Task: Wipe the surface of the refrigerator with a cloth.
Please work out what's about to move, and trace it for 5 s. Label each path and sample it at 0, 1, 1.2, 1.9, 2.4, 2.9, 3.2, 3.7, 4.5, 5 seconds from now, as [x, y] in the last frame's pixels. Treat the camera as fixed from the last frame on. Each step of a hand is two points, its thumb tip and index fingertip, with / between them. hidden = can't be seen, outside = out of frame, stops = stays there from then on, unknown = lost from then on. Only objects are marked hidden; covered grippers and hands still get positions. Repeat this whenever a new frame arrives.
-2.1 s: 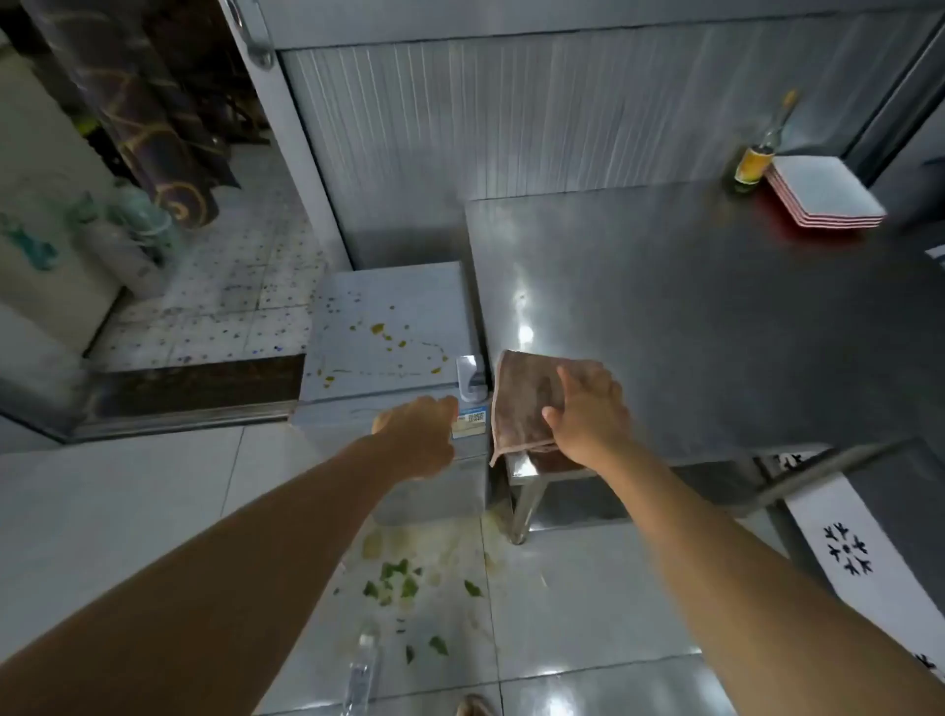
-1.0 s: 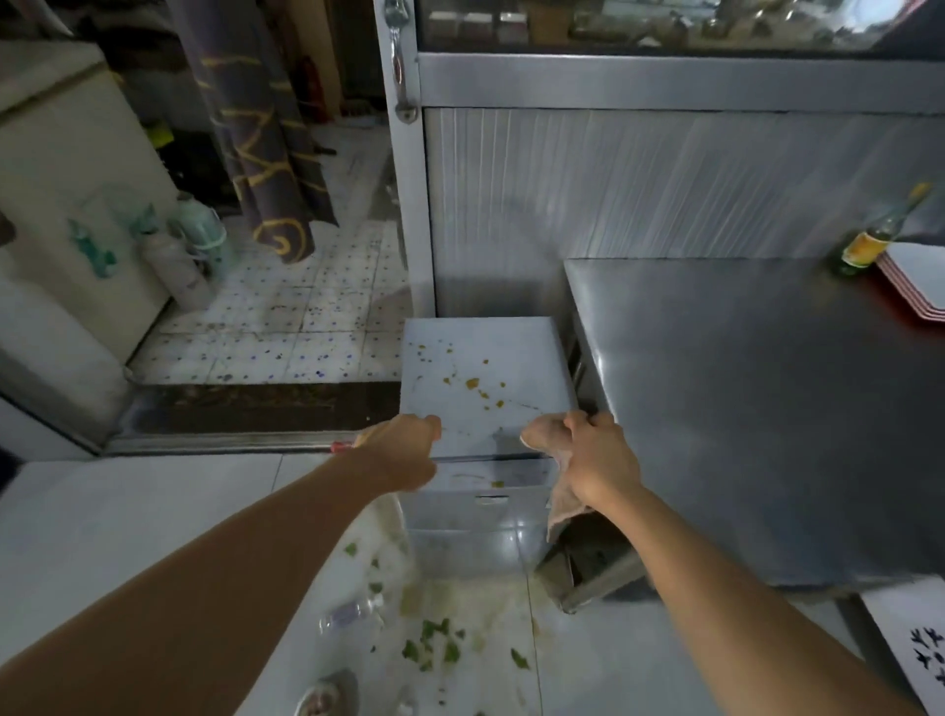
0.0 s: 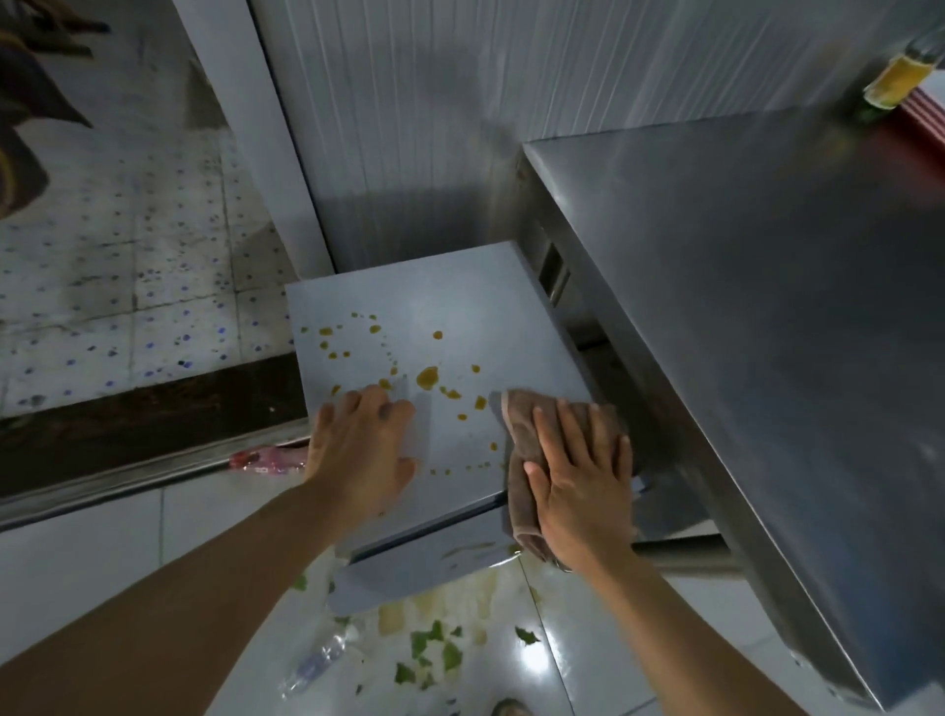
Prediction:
brown cleaning cloth: [549, 464] [485, 271] [482, 271] [398, 292] [328, 371] [475, 317] [418, 360] [523, 365] [360, 433] [348, 446]
left hand: [418, 451]/[410, 401] [388, 308]/[403, 286] [389, 310]/[404, 286] [278, 333]/[290, 291] [217, 370]/[226, 331] [301, 361]/[324, 319] [312, 372]/[335, 332] [315, 386]/[339, 357] [254, 430]/[279, 366] [239, 456]/[258, 401]
right hand: [529, 455]/[538, 404] [475, 261]/[487, 231] [472, 256]/[479, 238] [375, 282]/[379, 249] [291, 393]/[278, 351] [457, 314]/[467, 276] [389, 358]/[403, 309] [502, 359]/[530, 318] [315, 441]/[339, 389] [309, 488]/[294, 411]

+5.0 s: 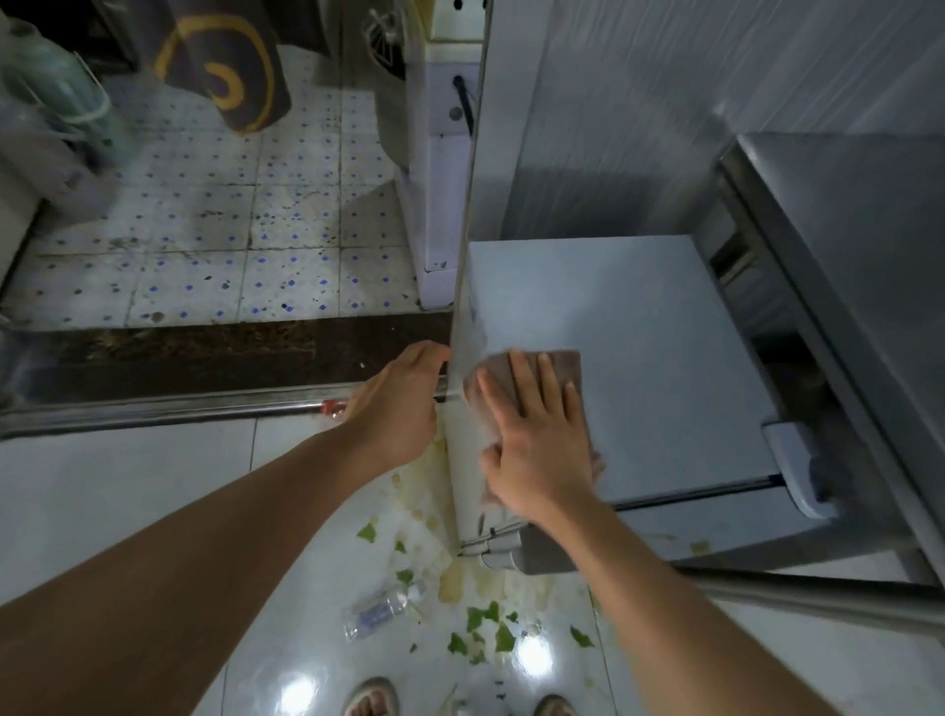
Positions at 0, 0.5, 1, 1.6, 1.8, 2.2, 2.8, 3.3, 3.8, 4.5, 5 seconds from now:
brown cleaning cloth: [529, 410] [680, 421] [729, 461] [779, 503] [765, 487] [765, 490] [651, 496] [541, 512] [713, 532] [758, 517] [740, 449]
left hand: [430, 399]/[451, 348] [522, 421]/[553, 366] [595, 429]/[622, 381] [587, 429]/[621, 384] [562, 458]/[595, 427] [508, 511]/[548, 456] [476, 502]/[514, 441] [416, 520]/[449, 464] [479, 548]/[505, 483] [565, 540]/[572, 494] [566, 533]/[563, 492]
right hand: [483, 444]/[481, 366] [659, 413]/[677, 365] [714, 447]/[727, 410] [779, 506]/[770, 460] [760, 475]/[759, 430] [755, 490]/[762, 439] [631, 491]/[641, 432] [497, 544]/[495, 482] [684, 571]/[713, 489] [713, 563]/[754, 476] [729, 449]/[745, 390]

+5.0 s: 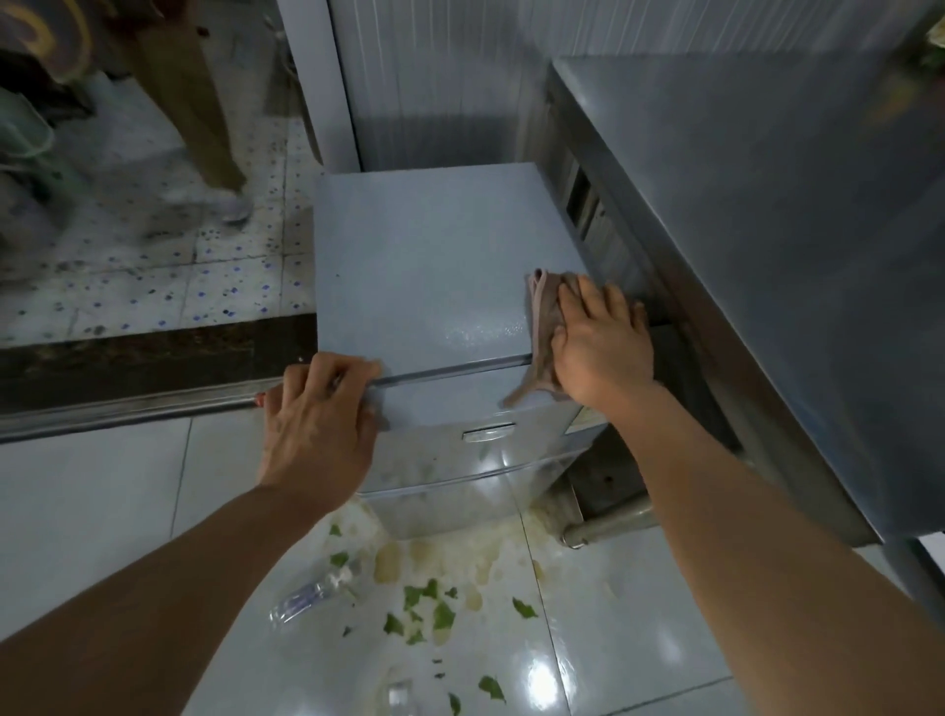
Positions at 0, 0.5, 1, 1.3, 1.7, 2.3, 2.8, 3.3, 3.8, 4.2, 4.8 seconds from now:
brown cleaning cloth: [564, 331] [589, 377] [583, 385] [597, 391] [589, 418] [535, 429] [507, 440] [377, 430] [408, 460] [445, 457] [481, 457]
left hand: [369, 404]/[371, 370] [369, 409]/[375, 369] [365, 419]/[378, 403] [362, 426]/[373, 400] [336, 448]/[335, 416] [335, 443]/[329, 419] [323, 454]/[317, 431] [267, 477]/[244, 452] [312, 500]/[299, 476] [362, 459]/[325, 431] [359, 449]/[336, 441]
right hand: [551, 330]/[562, 274] [558, 388]/[578, 335] [585, 387]/[584, 350] [583, 399]/[610, 363] [562, 409]/[602, 399] [492, 426]/[532, 392] [475, 434]/[490, 409] [337, 450]/[314, 424] [384, 468]/[356, 448] [423, 463]/[407, 451] [438, 456]/[464, 434]

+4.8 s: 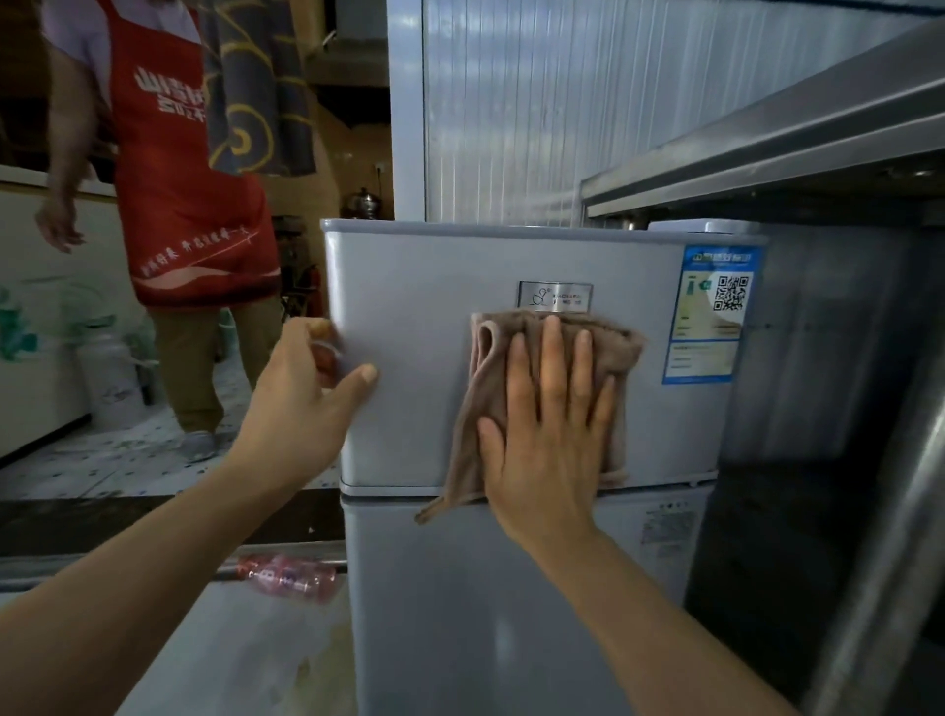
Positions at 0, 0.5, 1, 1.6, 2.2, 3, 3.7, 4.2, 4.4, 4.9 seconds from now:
brown cleaning cloth: [543, 399] [690, 379] [572, 455] [474, 467] [403, 426] [384, 516] [492, 514] [689, 487] [690, 530] [642, 553]
left hand: [371, 358]/[345, 331] [364, 411]/[339, 369] [373, 457]/[356, 443] [375, 457]/[357, 442] [285, 508]/[280, 442] [284, 515]/[285, 472] [371, 479]/[354, 466] [368, 480]/[349, 471] [365, 538]/[344, 518] [373, 565]/[357, 553]
right hand: [478, 413]/[517, 330] [667, 387]/[733, 339] [507, 447]/[573, 397] [414, 475]/[441, 409] [351, 454]/[339, 375] [348, 537]/[324, 485] [447, 527]/[438, 468] [671, 491]/[726, 455] [656, 539]/[709, 510] [593, 547]/[653, 513]

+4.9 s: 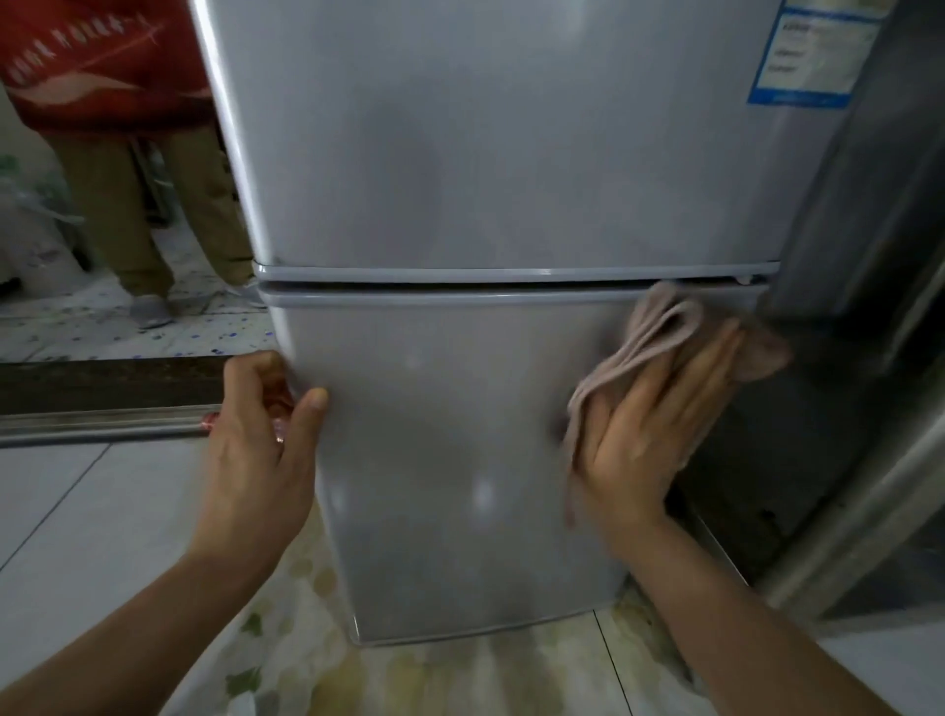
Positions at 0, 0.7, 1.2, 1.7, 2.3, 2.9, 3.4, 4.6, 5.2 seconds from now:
brown cleaning cloth: [664, 369] [496, 433] [419, 432] [368, 424] [444, 406] [540, 427] [593, 438] [580, 537] [455, 585]
left hand: [319, 384]/[298, 372] [317, 426]/[305, 402] [275, 498]/[272, 426] [222, 524]/[217, 470] [320, 492]/[301, 436] [342, 464]/[311, 456] [339, 463]/[316, 449] [429, 538]/[391, 489] [426, 515]/[451, 511]
right hand: [603, 365]/[683, 323] [451, 457]/[420, 405] [392, 456]/[339, 409] [313, 458]/[301, 424] [425, 421]/[368, 389] [515, 441]/[482, 403] [549, 451]/[568, 389] [571, 549]/[594, 458] [503, 596]/[535, 495]

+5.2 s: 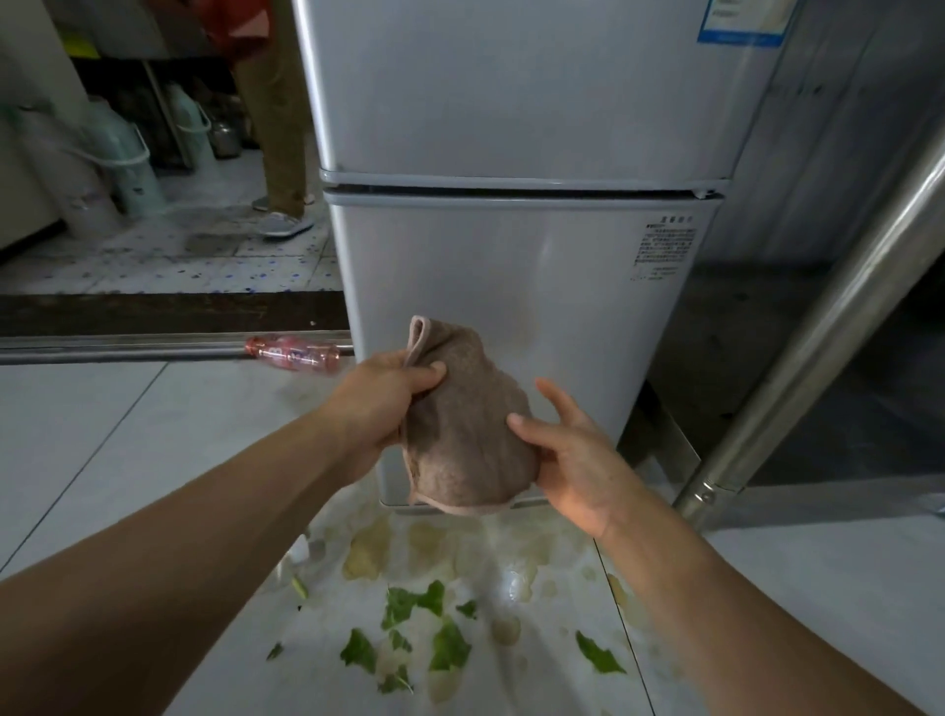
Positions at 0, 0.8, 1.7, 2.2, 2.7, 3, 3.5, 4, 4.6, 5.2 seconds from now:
brown cleaning cloth: [465, 421] [577, 418] [631, 309] [611, 400] [623, 365] [599, 374] [510, 420] [430, 440] [401, 435] [400, 436]
left hand: [445, 367]/[463, 367] [549, 414]/[528, 401] [489, 332]/[472, 283] [372, 348]/[349, 325] [370, 350]/[360, 334] [373, 344]/[361, 332] [375, 374]/[366, 364] [359, 416]/[368, 398] [333, 449]/[338, 416] [310, 466]/[317, 433]
right hand: [499, 422]/[528, 371] [615, 395]/[661, 369] [624, 290]/[709, 267] [625, 392]/[655, 374] [611, 350]/[670, 343] [588, 357]/[650, 358] [508, 450]/[480, 415] [430, 457]/[414, 449] [403, 456]/[382, 451] [378, 463]/[364, 447]

